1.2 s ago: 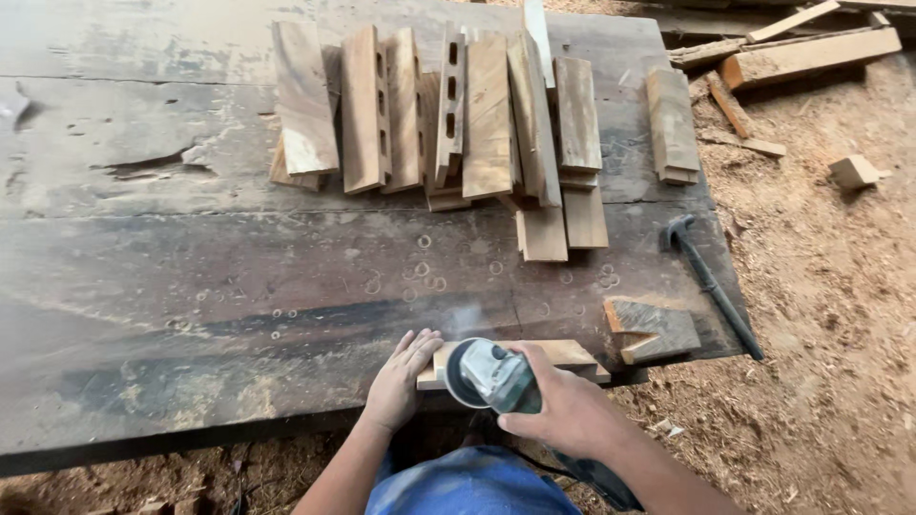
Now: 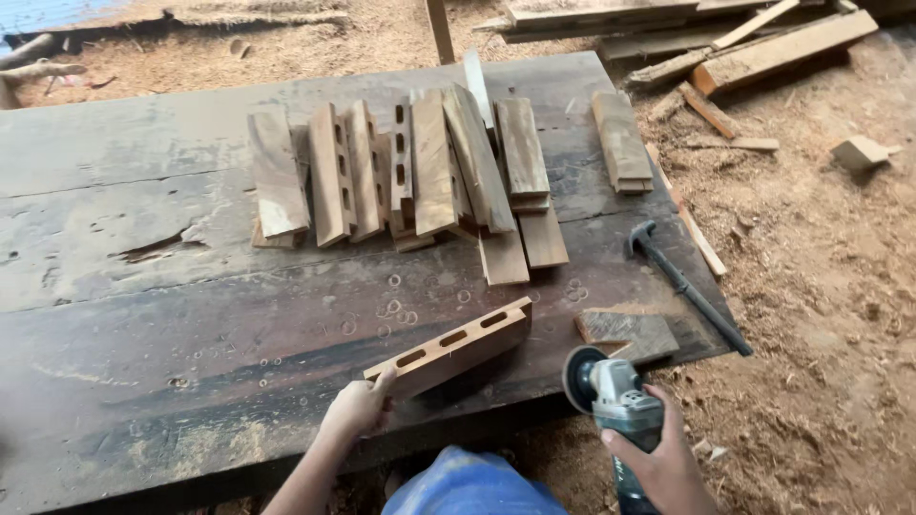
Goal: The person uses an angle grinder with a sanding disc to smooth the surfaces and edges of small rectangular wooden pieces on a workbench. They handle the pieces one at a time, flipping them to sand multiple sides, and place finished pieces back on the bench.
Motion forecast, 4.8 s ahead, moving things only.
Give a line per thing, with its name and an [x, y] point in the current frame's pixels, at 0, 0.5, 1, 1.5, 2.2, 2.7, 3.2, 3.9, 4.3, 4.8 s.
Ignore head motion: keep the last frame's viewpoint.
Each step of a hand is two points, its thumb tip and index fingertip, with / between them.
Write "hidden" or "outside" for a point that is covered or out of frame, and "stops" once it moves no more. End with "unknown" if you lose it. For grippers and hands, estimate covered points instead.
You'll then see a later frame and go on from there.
teal angle grinder: [627, 409] [546, 374] [475, 371] [388, 383] [482, 367] [541, 355] [530, 362] [407, 374] [419, 383] [504, 366]
slotted wooden piece: [452, 351] [441, 376] [447, 367] [446, 365] [457, 361] [451, 363] [453, 362] [462, 354] [462, 354] [452, 363]
left hand: [389, 368]/[387, 409] [394, 412]/[363, 367] [390, 398]/[380, 370] [392, 392]/[379, 355] [394, 392]/[388, 365] [396, 388]/[391, 365] [399, 385]/[389, 354] [396, 389]/[389, 358] [393, 395]/[392, 360] [392, 391]/[383, 357]
right hand: [606, 433]/[649, 392] [528, 400]/[567, 338] [460, 403]/[491, 337] [376, 415]/[401, 341] [465, 398]/[499, 333] [521, 381]/[561, 327] [510, 386]/[553, 334] [393, 404]/[426, 338] [404, 414]/[436, 341] [486, 396]/[524, 337]

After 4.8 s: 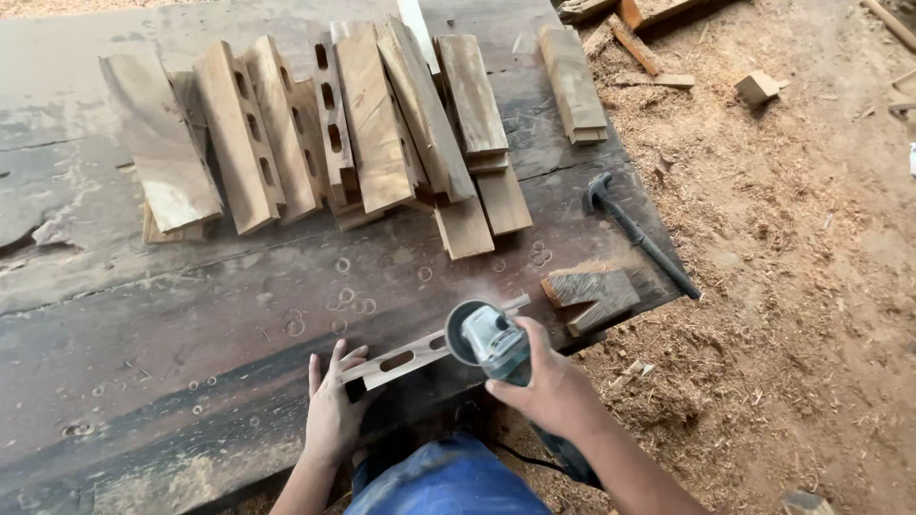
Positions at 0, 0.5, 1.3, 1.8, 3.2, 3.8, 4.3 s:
teal angle grinder: [505, 353] [450, 359] [596, 319] [421, 400] [703, 350] [714, 341] [648, 357]
slotted wooden piece: [437, 348] [443, 342] [436, 348] [452, 357] [469, 362] [463, 352] [438, 359]
left hand: [375, 388]/[359, 351] [379, 384]/[366, 351] [367, 398]/[357, 351] [355, 392]/[349, 363] [549, 409]/[530, 340] [567, 384]/[548, 325] [473, 360]/[471, 331]
right hand: [491, 389]/[522, 318] [437, 394]/[470, 322] [576, 352]/[618, 309] [417, 450]/[427, 357] [704, 357]/[674, 335] [710, 363]/[674, 333] [630, 384]/[637, 339]

